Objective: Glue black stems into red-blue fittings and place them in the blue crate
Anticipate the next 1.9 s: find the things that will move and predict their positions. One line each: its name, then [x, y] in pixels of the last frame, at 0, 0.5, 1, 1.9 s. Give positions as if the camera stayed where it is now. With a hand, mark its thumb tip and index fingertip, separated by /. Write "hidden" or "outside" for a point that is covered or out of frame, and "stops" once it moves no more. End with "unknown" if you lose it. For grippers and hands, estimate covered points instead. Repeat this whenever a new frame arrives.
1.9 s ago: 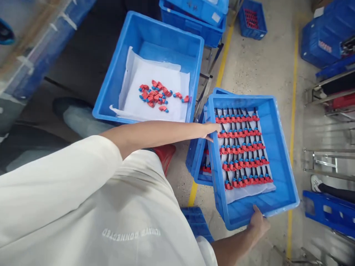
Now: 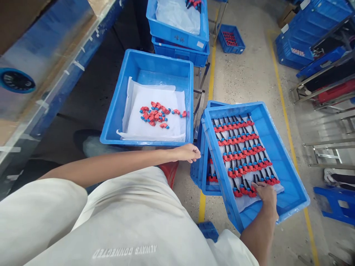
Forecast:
left hand: [201, 159]/[199, 158] [199, 161]/[196, 160] [198, 163]/[196, 162] [196, 166]/[193, 164]

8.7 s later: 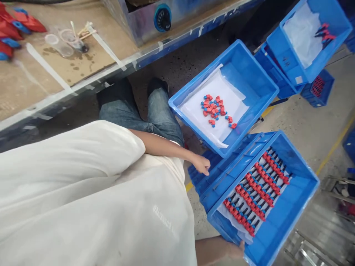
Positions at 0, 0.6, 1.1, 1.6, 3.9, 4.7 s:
left hand: [208, 176]/[203, 173] [197, 159]/[192, 158] [197, 144]/[193, 145] [197, 138]/[192, 141] [187, 132]/[185, 134] [198, 117]/[201, 117]

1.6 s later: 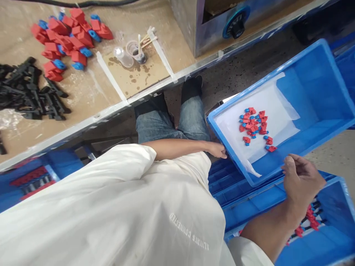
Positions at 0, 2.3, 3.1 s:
bunch of red-blue fittings: [255, 124] hidden [251, 133]
left hand: [225, 159]/[218, 159] [218, 156]/[216, 157] [232, 138]/[235, 138]

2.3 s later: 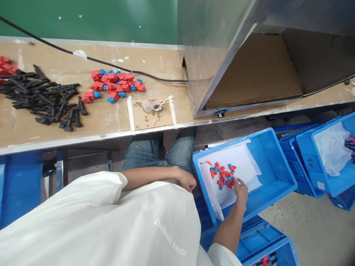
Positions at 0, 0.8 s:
left hand: [191, 194]/[189, 194] [206, 178]/[209, 178]

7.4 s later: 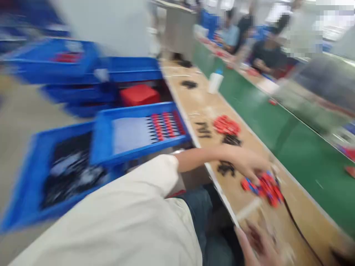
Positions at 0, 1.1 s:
left hand: [255, 192]/[254, 185] outside
right hand: [235, 229]/[237, 218] outside

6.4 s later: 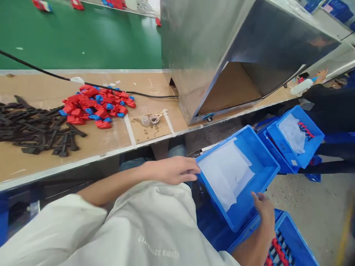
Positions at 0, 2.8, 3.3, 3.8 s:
white liner sheet: [226, 172] hidden hidden [198, 171]
white liner sheet: hidden hidden [235, 168] [240, 162]

